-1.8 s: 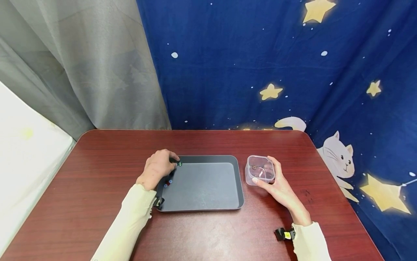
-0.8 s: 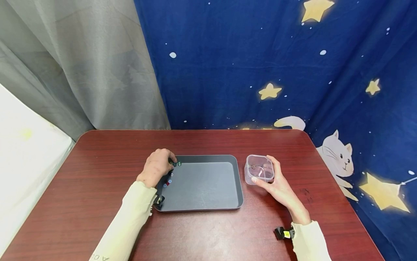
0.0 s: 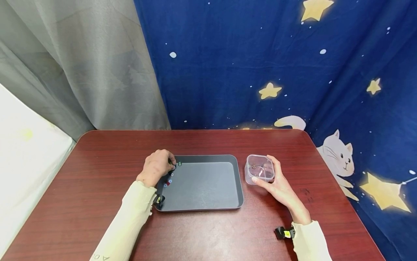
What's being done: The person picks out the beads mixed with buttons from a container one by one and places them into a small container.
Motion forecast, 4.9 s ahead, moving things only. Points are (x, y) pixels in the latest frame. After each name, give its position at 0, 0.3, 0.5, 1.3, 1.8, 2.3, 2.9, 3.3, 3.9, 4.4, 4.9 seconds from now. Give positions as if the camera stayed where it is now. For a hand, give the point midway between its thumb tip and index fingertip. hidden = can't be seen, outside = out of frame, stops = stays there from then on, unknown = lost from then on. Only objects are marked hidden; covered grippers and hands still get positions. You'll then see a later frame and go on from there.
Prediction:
clear glass bead with green swirl: (175, 165) (176, 164) (178, 162) (183, 157) (187, 151) (197, 152) (209, 152) (215, 153) (224, 156) (229, 156) (235, 159)
left hand: (170, 167) (172, 167) (174, 165) (179, 159) (184, 153) (194, 154) (206, 154) (212, 155) (221, 157) (226, 158) (232, 160)

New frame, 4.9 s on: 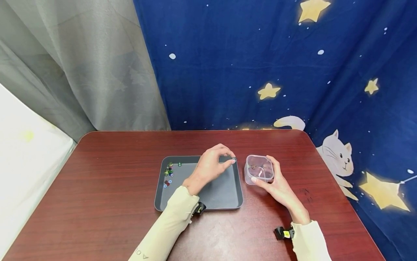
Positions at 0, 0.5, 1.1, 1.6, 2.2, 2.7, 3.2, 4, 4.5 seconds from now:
clear glass bead with green swirl: (234, 159) (236, 160) (240, 160) (245, 161) (247, 161) (250, 162) (252, 163) (250, 165) (249, 167)
left hand: (231, 160) (234, 161) (237, 162) (242, 163) (245, 162) stops

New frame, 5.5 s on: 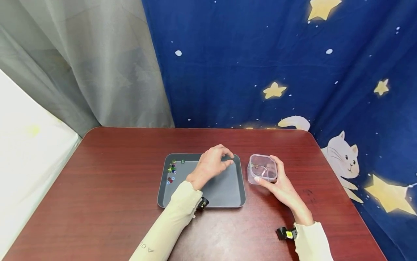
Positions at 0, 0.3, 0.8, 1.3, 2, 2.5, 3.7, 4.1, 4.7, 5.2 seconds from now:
left hand: (229, 161) (222, 161) (210, 159) (200, 155) (189, 156) (181, 158) (179, 164) stops

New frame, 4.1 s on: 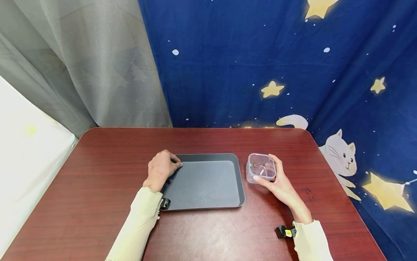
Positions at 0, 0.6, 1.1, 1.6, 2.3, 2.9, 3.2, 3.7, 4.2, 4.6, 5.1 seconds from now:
clear greenish glass bead: (180, 162) (180, 163) (181, 162) (182, 160) (185, 154) (192, 151) (195, 151) (200, 150) (203, 148) (208, 148) (213, 150)
left hand: (176, 164) (176, 166) (177, 165) (177, 162) (180, 156) (188, 153) (192, 152) (196, 151) (199, 150) (204, 150) (209, 151)

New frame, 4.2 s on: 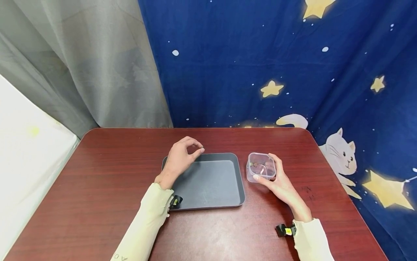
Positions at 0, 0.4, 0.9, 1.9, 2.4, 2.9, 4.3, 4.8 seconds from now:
clear greenish glass bead: (203, 148) (208, 148) (213, 149) (221, 150) (225, 151) (228, 152) (236, 155) (238, 155)
left hand: (199, 150) (204, 150) (209, 150) (217, 152) (222, 153) (225, 154) (232, 157) (234, 157)

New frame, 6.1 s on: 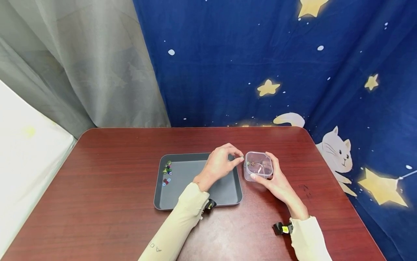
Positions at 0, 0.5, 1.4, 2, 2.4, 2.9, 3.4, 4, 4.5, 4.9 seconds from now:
clear greenish glass bead: (242, 157) (245, 158) (248, 160) (249, 162) (250, 162) hidden hidden hidden hidden hidden
left hand: (240, 158) (242, 159) (245, 162) (246, 164) (246, 164) (246, 164) (244, 163) (235, 161) (225, 159) (219, 158)

